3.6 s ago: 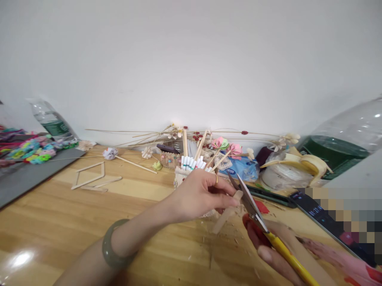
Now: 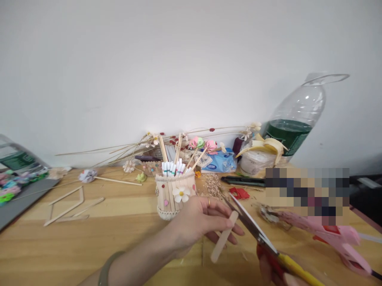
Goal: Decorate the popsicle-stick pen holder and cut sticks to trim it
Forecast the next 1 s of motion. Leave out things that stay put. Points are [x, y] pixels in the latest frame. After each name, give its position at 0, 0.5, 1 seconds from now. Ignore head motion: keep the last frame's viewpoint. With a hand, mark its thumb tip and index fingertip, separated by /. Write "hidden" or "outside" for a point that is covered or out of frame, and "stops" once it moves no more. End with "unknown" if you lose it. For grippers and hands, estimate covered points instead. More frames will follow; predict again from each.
red and yellow handled scissors: hidden [268, 223] [280, 221]
wooden popsicle stick: [224, 237] [224, 225] [234, 219]
left hand: [240, 224]/[235, 222] [237, 217]/[227, 200] [225, 195]/[214, 200]

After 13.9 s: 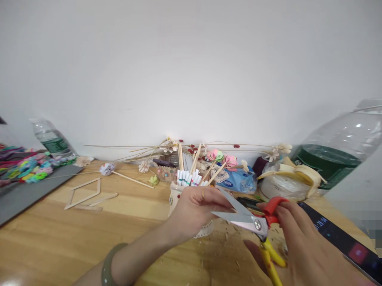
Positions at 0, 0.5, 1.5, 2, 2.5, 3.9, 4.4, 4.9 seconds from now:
red and yellow handled scissors: [263, 229] [262, 231] [265, 234] [280, 230] [304, 237] [293, 227] [299, 231] hidden
wooden popsicle stick: hidden hidden hidden [228, 207] [240, 233] [233, 217] [235, 219] [217, 186]
left hand: [235, 215]/[237, 208] [233, 214]/[235, 207] [234, 216]/[237, 211] [238, 211]/[244, 209] [255, 239]/[240, 230] [252, 223]/[243, 224] [260, 239]/[240, 222] [228, 194]/[223, 195]
right hand: [249, 235]/[263, 215] [249, 236]/[262, 226] [255, 245]/[269, 233] [258, 244]/[266, 254] [243, 233]/[252, 240] [251, 236]/[256, 234] [248, 231]/[256, 233] unknown

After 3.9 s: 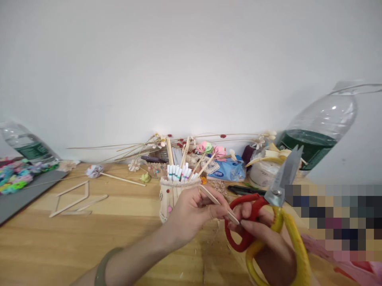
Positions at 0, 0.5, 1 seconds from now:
wooden popsicle stick: [219, 204] [222, 206] [202, 176]
left hand: [235, 208]/[228, 210] [243, 222]/[225, 208] [212, 183]/[209, 184]

